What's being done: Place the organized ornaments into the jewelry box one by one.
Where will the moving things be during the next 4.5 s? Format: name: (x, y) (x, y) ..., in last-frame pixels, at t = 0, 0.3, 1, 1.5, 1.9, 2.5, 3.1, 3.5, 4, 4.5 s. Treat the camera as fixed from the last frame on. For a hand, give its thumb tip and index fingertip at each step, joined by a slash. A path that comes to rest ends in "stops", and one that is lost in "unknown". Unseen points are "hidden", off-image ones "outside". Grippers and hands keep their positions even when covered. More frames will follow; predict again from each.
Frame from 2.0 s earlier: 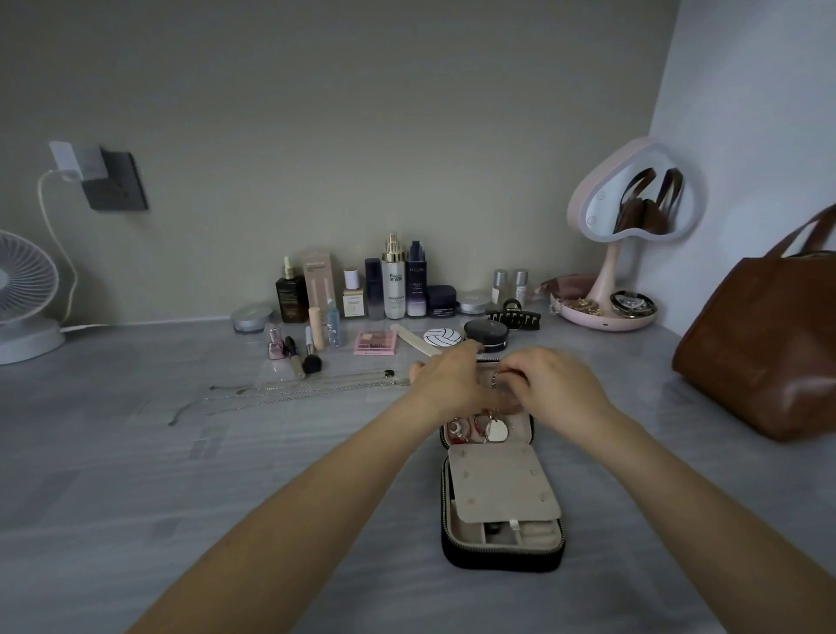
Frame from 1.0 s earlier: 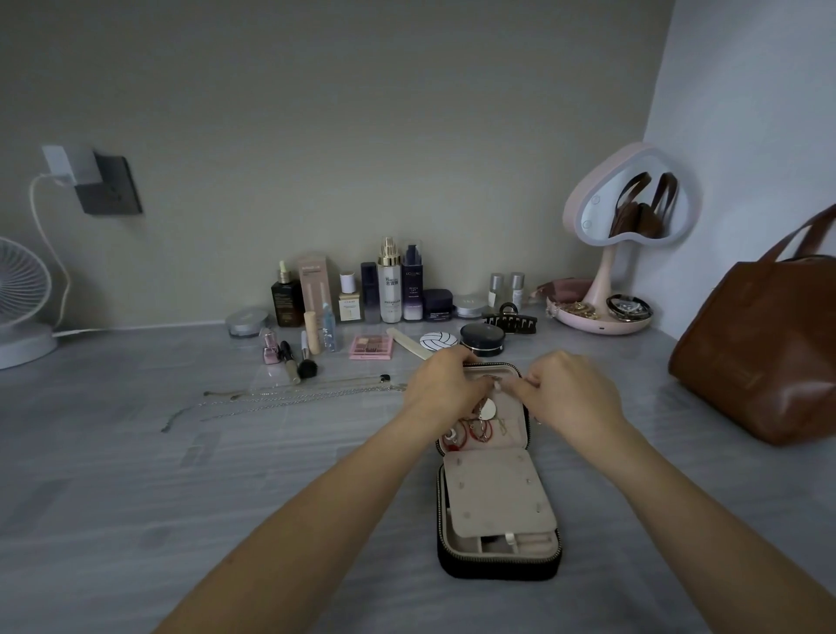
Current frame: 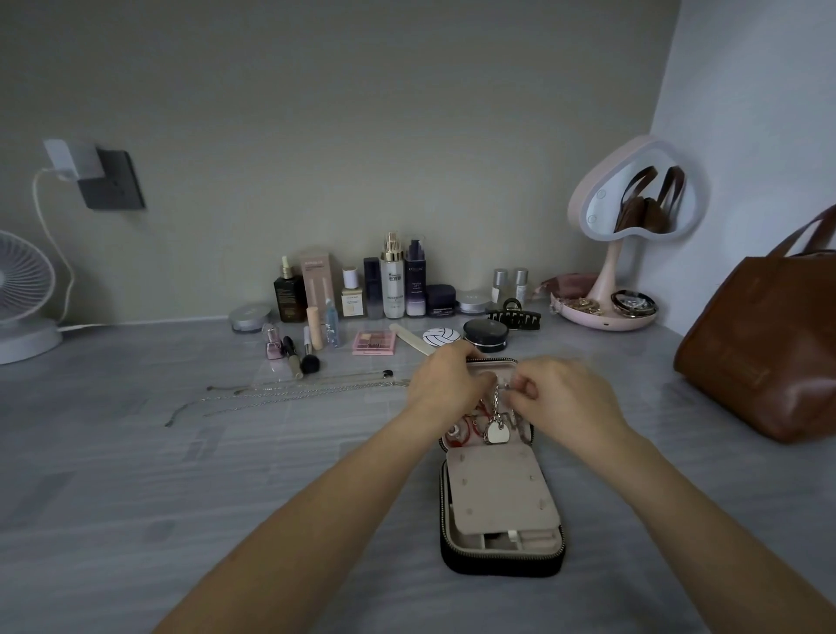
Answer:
silver chain with round tag: (498, 418) (496, 421) (494, 393) (499, 408) (496, 414) (498, 419) stops
left hand: (489, 373)/(485, 362) (490, 374)/(486, 361) (497, 395)/(500, 383) (490, 389)/(490, 394) (491, 401)/(491, 400) (503, 384)/(493, 390) (485, 377)/(476, 382) (486, 387)/(466, 396) (481, 379)/(463, 395) (490, 376)/(469, 395)
right hand: (502, 381)/(514, 390) (489, 410)/(498, 398) (502, 374)/(505, 385) (506, 411)/(499, 405) (504, 401)/(504, 404) (507, 367)/(507, 376) (507, 363)/(520, 371) (508, 384)/(523, 384) (509, 371)/(523, 380) (497, 391)/(527, 397)

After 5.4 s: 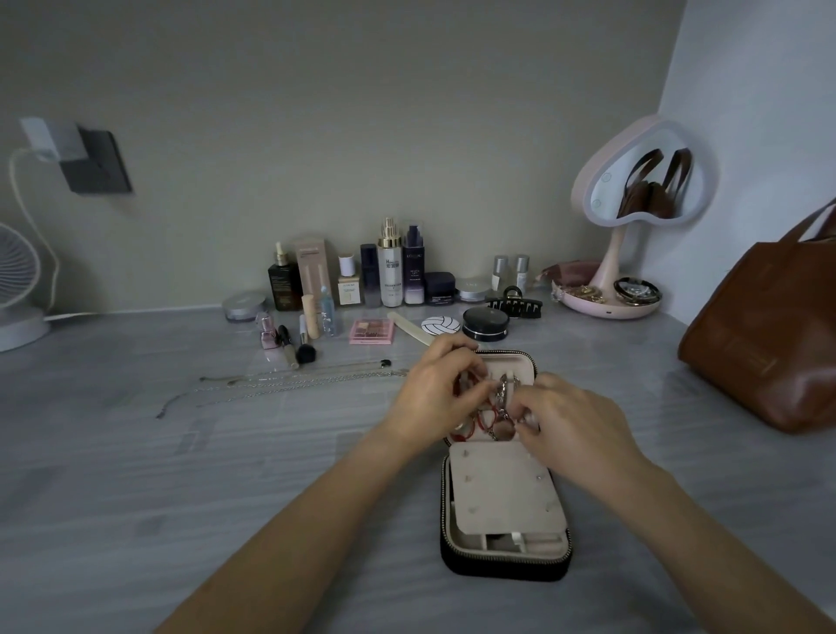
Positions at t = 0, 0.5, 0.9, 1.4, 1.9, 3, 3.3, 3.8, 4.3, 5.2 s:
thin silver necklace: (287, 387) (287, 387) (287, 387) (287, 392) (301, 391) (484, 336) (487, 363) (482, 359) (490, 395) (480, 411)
left hand: (491, 381)/(482, 372) (449, 379)/(447, 342) (267, 367)/(270, 349) (282, 384)/(279, 381) (328, 340)/(320, 355) (467, 348)/(464, 356) (493, 342)/(493, 357) (506, 311)/(502, 320) (487, 387)/(477, 395) (483, 367)/(476, 350)
right hand: (512, 409)/(506, 403) (515, 362)/(521, 335) (450, 371)/(448, 345) (440, 372)/(439, 352) (321, 392)/(318, 362) (522, 299)/(517, 308) (503, 352)/(495, 345) (494, 336)/(488, 322) (494, 384)/(492, 381) (479, 354)/(492, 357)

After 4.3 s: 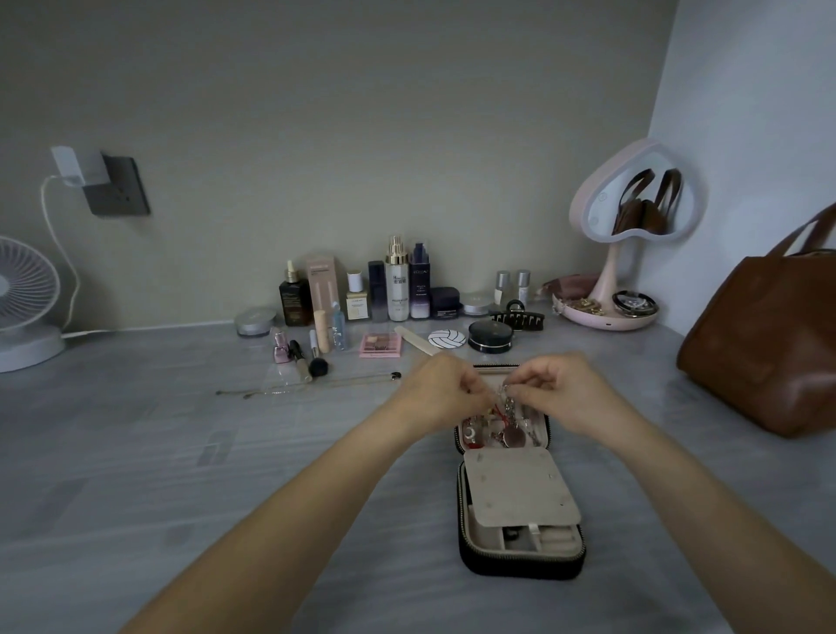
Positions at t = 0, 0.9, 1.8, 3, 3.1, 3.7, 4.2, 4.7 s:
thin silver necklace: (502, 403) (492, 419) (492, 419) (496, 405) (496, 405) (496, 405) (496, 405) hidden
gold necklace with black pendant: (317, 384) (317, 384) (317, 384) (317, 384) (302, 381) (300, 400) (361, 390) (456, 459)
left hand: (499, 396)/(489, 404) (494, 377)/(486, 361) (505, 395)/(487, 358) (331, 377)/(313, 362) (316, 387)/(286, 367) (288, 397)/(283, 397) (393, 356)/(392, 370) (492, 361)/(489, 375)
right hand: (505, 393)/(504, 389) (490, 364)/(502, 367) (504, 387)/(522, 368) (485, 438)/(489, 432) (485, 437)/(491, 433) (485, 440)/(489, 438) (487, 436)/(491, 429) (470, 416)/(470, 401)

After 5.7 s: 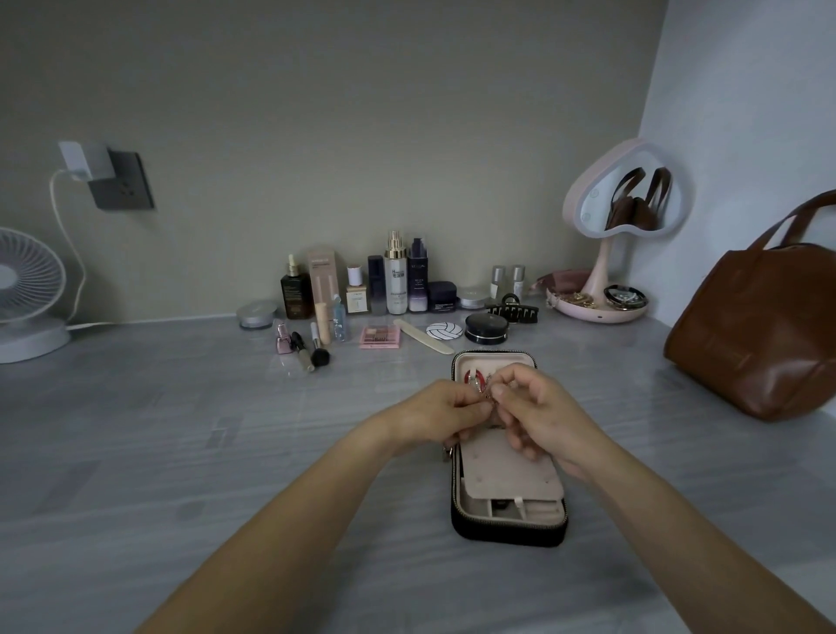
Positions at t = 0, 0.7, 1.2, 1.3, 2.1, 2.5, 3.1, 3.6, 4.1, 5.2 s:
black jewelry box with beige lining: (504, 452) (504, 452) (504, 452) (504, 452) (504, 452) (504, 452) (506, 451) (505, 451) (506, 451) (497, 435)
gold necklace with black pendant: (473, 424) (486, 407) (498, 393) (503, 391) (488, 404) (493, 410) (493, 387) stops
left hand: (491, 406)/(485, 425) (485, 398)/(485, 426) (494, 368)/(486, 394) (499, 360)/(494, 387) (495, 387)/(486, 405) (463, 343)/(468, 350) (473, 356)/(473, 326) (488, 358)/(479, 337) (492, 361)/(483, 346) (483, 379)/(476, 371)
right hand: (490, 386)/(488, 392) (502, 378)/(494, 386) (518, 383)/(506, 391) (516, 381)/(505, 388) (491, 399)/(489, 401) (494, 396)/(489, 402) (493, 358)/(493, 364) (489, 355)/(497, 354) (506, 351)/(518, 362) (514, 385)/(532, 395)

